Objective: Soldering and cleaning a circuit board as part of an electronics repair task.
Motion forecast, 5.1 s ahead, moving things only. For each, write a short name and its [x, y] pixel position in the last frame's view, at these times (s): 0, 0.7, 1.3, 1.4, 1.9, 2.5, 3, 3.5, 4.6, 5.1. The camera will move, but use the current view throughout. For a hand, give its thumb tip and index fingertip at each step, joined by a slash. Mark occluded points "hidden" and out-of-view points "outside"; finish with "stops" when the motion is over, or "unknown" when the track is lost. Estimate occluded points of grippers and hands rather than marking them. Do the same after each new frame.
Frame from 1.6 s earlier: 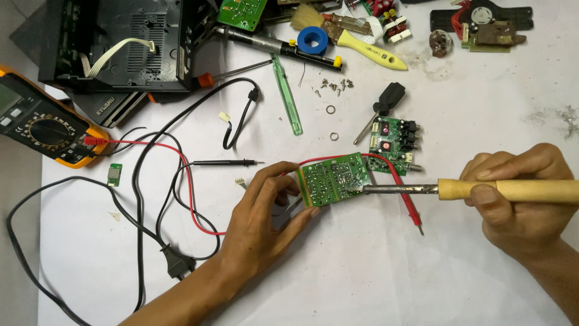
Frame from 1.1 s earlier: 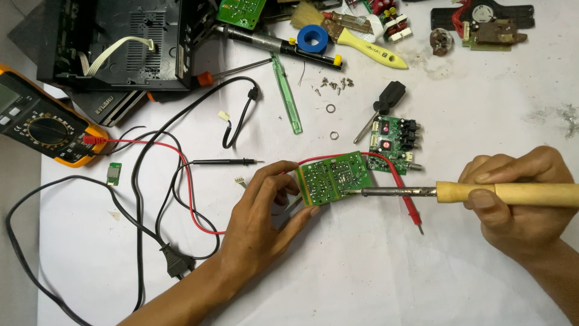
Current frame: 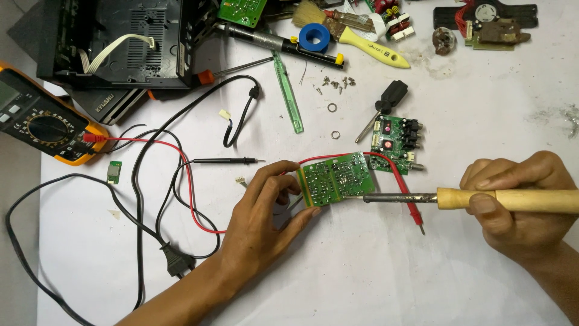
right hand: [475, 193]/[496, 184] [474, 195]/[491, 187] [473, 195]/[490, 186] [474, 194]/[494, 185] [476, 196]/[496, 185] [476, 196]/[492, 185] [471, 197]/[491, 186] [470, 199]/[492, 186] [473, 200]/[483, 186] [480, 186]/[491, 180]

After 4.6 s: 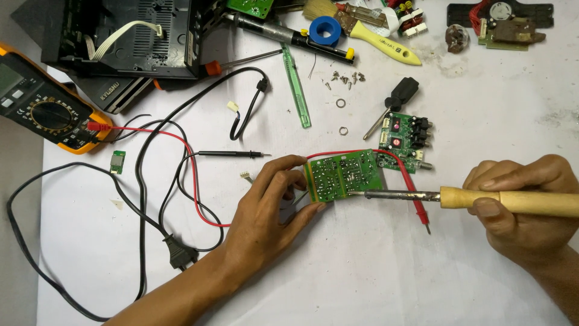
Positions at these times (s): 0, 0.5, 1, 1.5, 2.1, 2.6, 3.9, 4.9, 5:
wooden-handled soldering iron: [468, 198] [475, 192] [526, 164] [567, 142] [470, 189] [458, 192] [456, 201] [466, 194] [468, 193]
right hand: [482, 200]/[493, 187] [490, 187]/[501, 181] unknown

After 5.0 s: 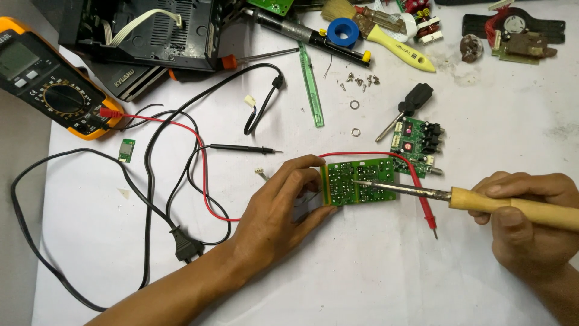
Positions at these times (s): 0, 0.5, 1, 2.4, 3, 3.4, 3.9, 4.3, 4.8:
wooden-handled soldering iron: [477, 202] [478, 205] [481, 203] [502, 182] [511, 175] [514, 171] [567, 133] [558, 134] [574, 122]
left hand: [332, 206]/[320, 181] [333, 207]/[319, 184] [332, 206]/[318, 186] [333, 207]/[319, 181] [333, 208]/[320, 179] [331, 208]/[320, 179] [331, 208]/[323, 180] [332, 207]/[330, 180] [334, 209]/[332, 184]
right hand: [504, 207]/[497, 196] [502, 207]/[493, 200] [506, 206]/[497, 197] [539, 188]/[528, 175] [550, 182]/[535, 169] [556, 175]/[537, 164] outside/[565, 143] outside/[563, 143] unknown

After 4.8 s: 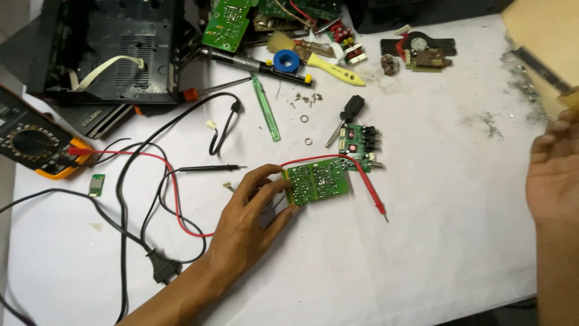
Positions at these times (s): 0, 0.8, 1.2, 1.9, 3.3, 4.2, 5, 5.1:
wooden-handled soldering iron: [474, 112] [488, 92] [477, 98] [470, 95] stops
green circuit board with an orange edge: [317, 181] [317, 182] [315, 182] [316, 182] [308, 181] [290, 196] [317, 185] [317, 185]
red multimeter probe: [375, 197] [375, 197] [375, 197] [376, 197] [279, 217] outside [197, 152] [192, 152]
left hand: [295, 207]/[290, 184] [294, 207]/[290, 185] [292, 207]/[288, 184] [292, 206]/[283, 175] [288, 229]/[295, 204] outside [202, 162]/[197, 145] [198, 158]/[193, 144]

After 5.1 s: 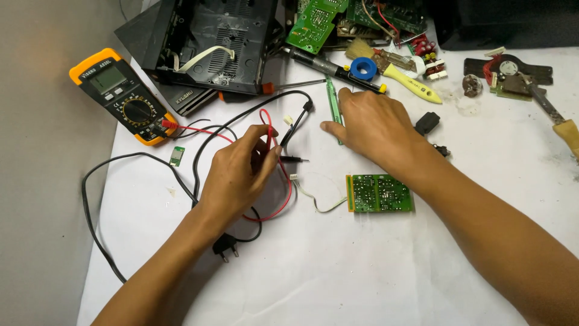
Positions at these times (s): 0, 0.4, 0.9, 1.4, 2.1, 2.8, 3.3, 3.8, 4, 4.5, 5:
green circuit board with an orange edge: [380, 194] [380, 194] [380, 194] [368, 185] [369, 183] [369, 181] [371, 185] [373, 196] stops
red multimeter probe: [269, 141] [243, 165] [224, 166] stops
translucent green toothbrush: [334, 109] [363, 126] [432, 183] [405, 198] [390, 219] [398, 209] [433, 159] [359, 144] stops
yellow-handled paintbrush: [395, 75] [395, 75] [395, 75] [395, 75] [395, 75] [395, 75] [395, 75] [395, 75] [398, 74] [496, 100] [460, 225]
black and silver desoldering pump: [336, 72] [337, 88] stops
left hand: [276, 148]/[273, 135] [245, 134]/[201, 147] [362, 226]/[349, 179] [354, 213]/[331, 170] [359, 211]/[340, 175] [359, 209]/[338, 174] [361, 212]/[346, 176] [359, 219]/[361, 192] [356, 217]/[362, 193] [356, 217]/[346, 187] [355, 218]/[346, 173]
right hand: [329, 125]/[347, 112] [372, 127]/[371, 146] [447, 197]/[434, 186] [450, 227]/[405, 198] [418, 244]/[394, 212] [431, 230]/[404, 199] [455, 183]/[437, 148] [403, 102]/[397, 84] [413, 94]/[424, 77] [497, 88]/[520, 77] [425, 208]/[429, 207]

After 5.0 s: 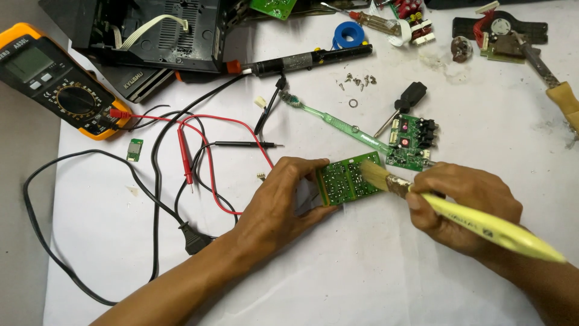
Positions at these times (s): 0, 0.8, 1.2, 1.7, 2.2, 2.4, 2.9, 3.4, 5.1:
yellow-handled paintbrush: [448, 210] [449, 199] [433, 215] [446, 199] [411, 205] [418, 221] [472, 187] [444, 187] [552, 242]
right hand: [410, 193]/[415, 191] [420, 191]/[409, 169] [414, 199]/[395, 183] [417, 197]/[408, 174] [379, 195]/[372, 175] [391, 209]/[382, 189] [427, 177]/[418, 167] [423, 176]/[410, 165] [528, 221]/[532, 244]

